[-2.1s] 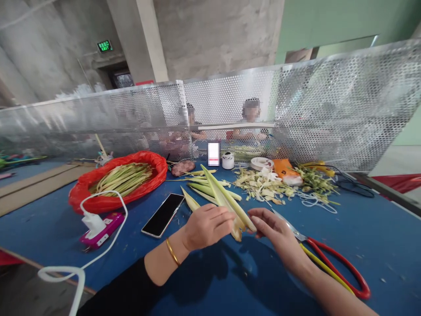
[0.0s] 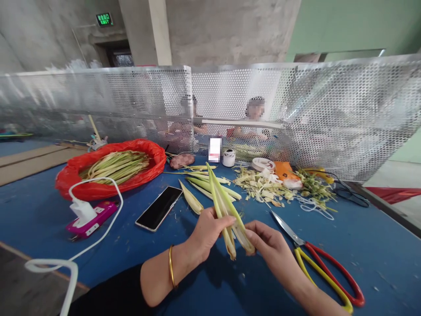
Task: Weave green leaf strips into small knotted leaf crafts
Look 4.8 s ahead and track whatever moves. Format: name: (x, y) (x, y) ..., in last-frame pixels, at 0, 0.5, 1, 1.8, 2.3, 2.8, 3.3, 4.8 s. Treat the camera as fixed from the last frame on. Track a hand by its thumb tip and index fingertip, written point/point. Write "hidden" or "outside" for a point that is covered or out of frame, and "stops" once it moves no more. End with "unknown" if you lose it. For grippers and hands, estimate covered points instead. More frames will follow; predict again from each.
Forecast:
scissors with red and yellow handles: (310, 254) (310, 254) (310, 254) (310, 254) (310, 254) (310, 254) (310, 254) (299, 245)
bunch of green corn husks: (226, 211) (222, 206) (205, 187) stops
thin pale corn husk: (191, 198) (191, 198) (192, 202) (236, 229) (246, 222) (225, 218) (213, 211) (255, 243)
curled yellowish corn husk: hidden hidden hidden (238, 241) (246, 226) (253, 207) hidden (218, 201)
left hand: (237, 219)/(232, 221) (234, 204)/(232, 215) (189, 202)/(194, 202) (235, 229)/(238, 234) (223, 215)/(229, 217) (219, 218)/(226, 229) (210, 211)/(220, 219) (262, 231)/(258, 239)
right hand: (241, 230)/(243, 240) (254, 220)/(248, 225) (250, 223)/(245, 224) (239, 243)/(236, 241) (249, 230)/(250, 236) (256, 217)/(252, 218) (220, 208)/(216, 222) (316, 263)/(301, 230)

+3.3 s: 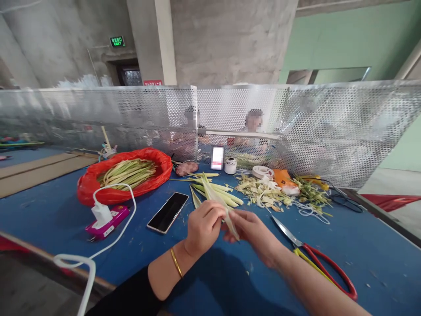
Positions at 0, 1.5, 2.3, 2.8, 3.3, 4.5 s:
scissors with red and yellow handles: (307, 253) (300, 246) (350, 269) (328, 252) (304, 211) (293, 222)
thin pale corn husk: (222, 209) (257, 238) (264, 222) (273, 223) (261, 202) (248, 196)
left hand: (218, 211)/(227, 218) (264, 230)/(261, 238) (268, 218)/(266, 226) (285, 222)/(279, 227) (259, 194)/(257, 200) (244, 191)/(239, 193)
right hand: (227, 208)/(223, 222) (314, 261)/(300, 232) (335, 280)/(316, 250) (306, 251)/(304, 245) (297, 210)/(284, 202) (278, 218)/(278, 216)

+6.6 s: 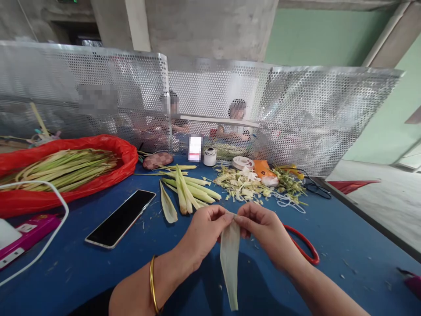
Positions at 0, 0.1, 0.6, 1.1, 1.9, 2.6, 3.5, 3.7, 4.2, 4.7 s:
thin pale corn husk: (230, 255) (231, 255) (225, 257) (224, 229) (226, 243) (226, 243) (235, 216) (231, 201) (219, 204) (221, 202)
left hand: (234, 213)/(234, 223) (235, 213)/(235, 224) (235, 214)/(234, 225) (233, 213)/(232, 220) (247, 228)/(241, 243) (247, 227)/(242, 238) (225, 205)/(219, 213) (225, 194)/(221, 198) (233, 212)/(232, 218) (238, 218)/(232, 224)
right hand: (233, 214)/(240, 222) (234, 214)/(241, 222) (235, 219)/(239, 227) (243, 206)/(243, 208) (237, 222)/(245, 232) (238, 225)/(244, 232) (245, 220)/(252, 227) (239, 212)/(244, 220) (229, 219)/(235, 219) (237, 227)/(230, 234)

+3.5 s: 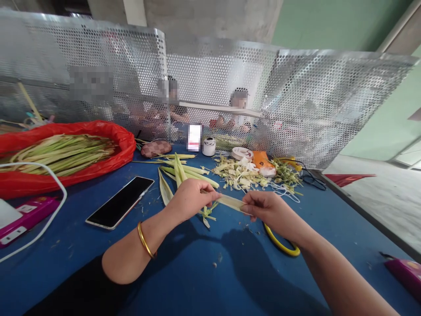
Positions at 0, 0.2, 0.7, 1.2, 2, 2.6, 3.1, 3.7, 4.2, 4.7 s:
thin pale corn husk: (231, 203) (227, 188) (215, 191) (217, 189) (223, 186) (232, 187) (226, 187) (223, 186) (228, 185) (232, 187)
left hand: (221, 192)/(215, 200) (221, 182)/(217, 185) (229, 199)/(228, 204) (234, 204)/(227, 210) (230, 208)/(231, 210) (243, 212)/(233, 206) (232, 207)/(231, 204) (232, 207)/(228, 207) (232, 207)/(230, 204) (234, 208)/(236, 205)
right hand: (240, 206)/(246, 213) (234, 198)/(239, 206) (225, 205)/(230, 205) (232, 212)/(225, 218) (232, 208)/(235, 210) (231, 207)/(236, 202) (230, 205)/(235, 199) (235, 205)/(232, 209) (234, 203)/(235, 211) (232, 204)/(239, 195)

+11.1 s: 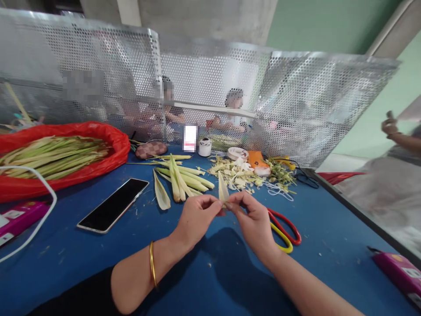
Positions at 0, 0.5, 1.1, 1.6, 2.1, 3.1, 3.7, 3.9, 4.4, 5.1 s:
thin pale corn husk: (223, 190) (221, 191) (226, 192) (222, 192) (221, 194) (227, 195) (225, 206) (225, 204) (231, 199) (223, 207)
right hand: (229, 202)/(229, 206) (226, 203)/(223, 208) (227, 200)/(228, 206) (226, 205)/(226, 202) (226, 204)/(222, 208) (224, 203)/(224, 199) (225, 206)/(218, 208) (225, 205)/(221, 209) (228, 202)/(228, 211) (226, 208)/(220, 207)

